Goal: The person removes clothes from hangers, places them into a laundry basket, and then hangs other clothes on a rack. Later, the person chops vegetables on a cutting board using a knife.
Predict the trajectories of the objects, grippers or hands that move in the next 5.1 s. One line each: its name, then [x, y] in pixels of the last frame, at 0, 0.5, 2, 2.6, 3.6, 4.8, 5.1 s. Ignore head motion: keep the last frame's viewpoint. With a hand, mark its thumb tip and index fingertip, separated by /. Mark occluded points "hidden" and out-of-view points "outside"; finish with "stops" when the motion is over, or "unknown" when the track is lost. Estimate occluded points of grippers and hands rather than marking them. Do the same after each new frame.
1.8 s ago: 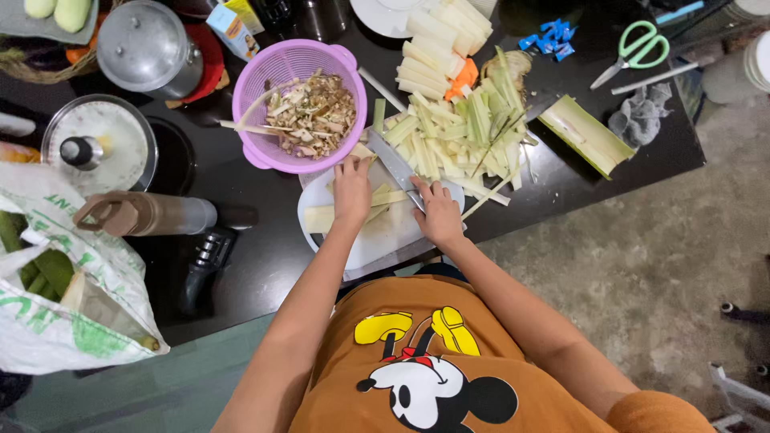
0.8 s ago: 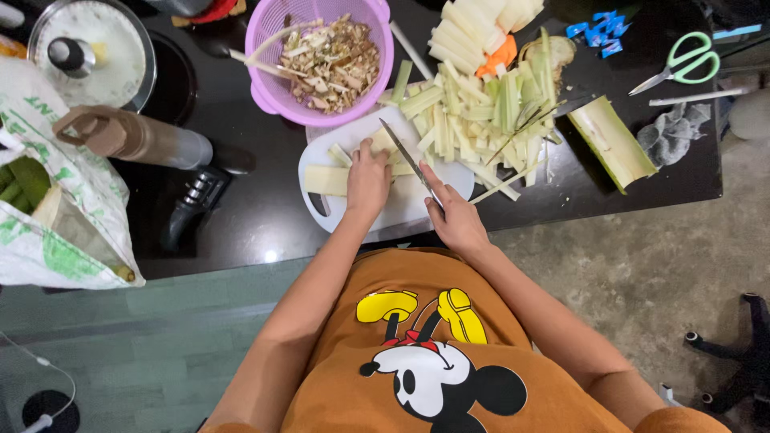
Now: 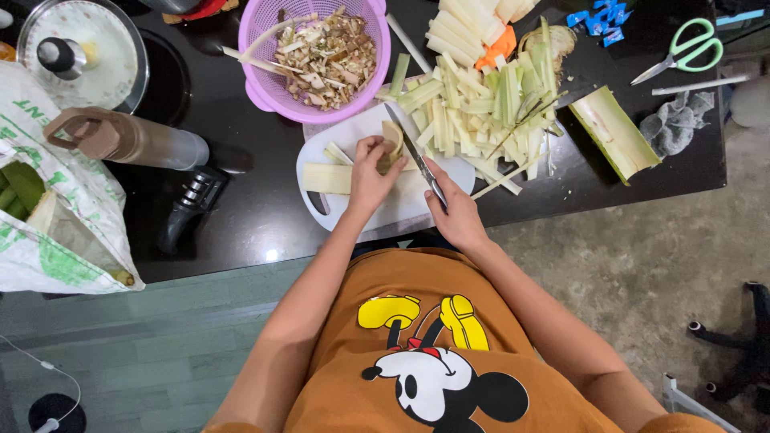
kitchen knife: [417, 159] [417, 150] [419, 152] [415, 148] [418, 152] [403, 150] [396, 144]
small curved banana stem piece: [390, 143] [388, 131] [387, 129] [388, 132] [371, 131] [378, 129] [377, 128]
left hand: [404, 159]/[391, 146] [391, 144]/[383, 125] [386, 150]/[380, 118] [386, 149]/[383, 119] [378, 141]/[367, 134] [379, 154]/[375, 122] [380, 154]/[374, 122]
right hand: [426, 192]/[427, 156] [434, 196]/[432, 155] [431, 190]/[430, 149] [435, 197]/[428, 154] [432, 191]/[430, 154] [426, 205]/[418, 160] [416, 195]/[410, 155]

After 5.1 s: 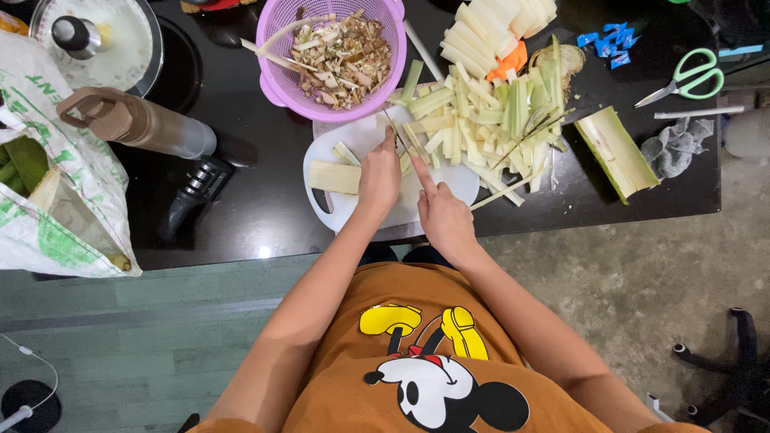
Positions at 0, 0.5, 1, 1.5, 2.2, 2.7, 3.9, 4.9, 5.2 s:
kitchen knife: [407, 147] [424, 153] [430, 166] [457, 157] [426, 152] [424, 137] [417, 154] [522, 100] [572, 59]
small curved banana stem piece: [387, 130] [387, 134] [386, 142] [399, 135] [389, 132] [386, 127] [383, 134] [440, 77] [490, 26]
left hand: [389, 156]/[385, 124] [393, 148]/[391, 135] [383, 136]/[384, 129] [389, 131]/[391, 121] [382, 128]/[390, 121] [381, 125]/[384, 124] [384, 134]/[384, 127] [428, 70]/[426, 62] [486, 11]/[488, 3]
right hand: [423, 198]/[420, 158] [434, 194]/[436, 156] [441, 207]/[442, 169] [460, 192]/[471, 163] [453, 200]/[444, 159] [456, 176]/[437, 136] [440, 195]/[432, 156] [521, 140]/[530, 102] [567, 101]/[582, 61]

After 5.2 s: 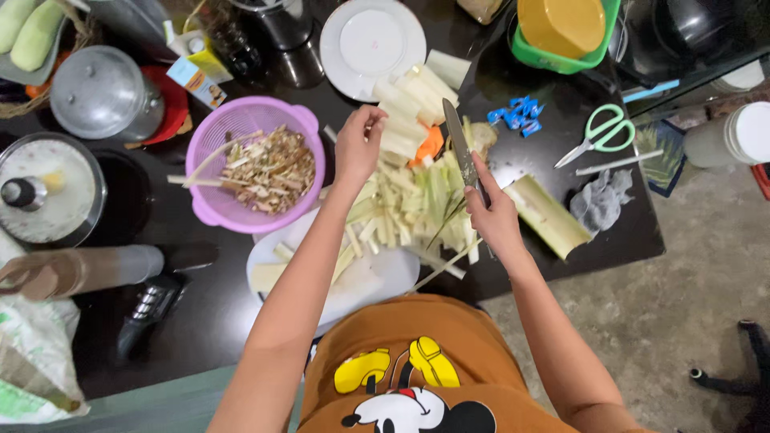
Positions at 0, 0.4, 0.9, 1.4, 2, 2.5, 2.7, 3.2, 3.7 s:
kitchen knife: [464, 154] [478, 132] [487, 152] [599, 232] [453, 223] [283, 320] [291, 313] [344, 266] [338, 293]
long green banana stem section: [547, 216] [547, 216] [547, 216] [545, 219] [407, 216] [235, 323] [216, 323] [298, 267] [271, 269]
left hand: [381, 122]/[381, 116] [405, 81]/[404, 58] [448, 153]/[448, 140] [521, 204]/[567, 186] [406, 261]/[374, 225] [255, 348]/[209, 344] [238, 346]/[191, 348] [297, 298]/[269, 278] [280, 297]/[246, 278]
right hand: [468, 191]/[475, 154] [481, 170]/[489, 135] [487, 191]/[501, 162] [578, 268]/[591, 253] [452, 272]/[456, 257] [310, 340]/[308, 321] [316, 333]/[314, 317] [357, 298]/[363, 279] [360, 320]/[356, 299]

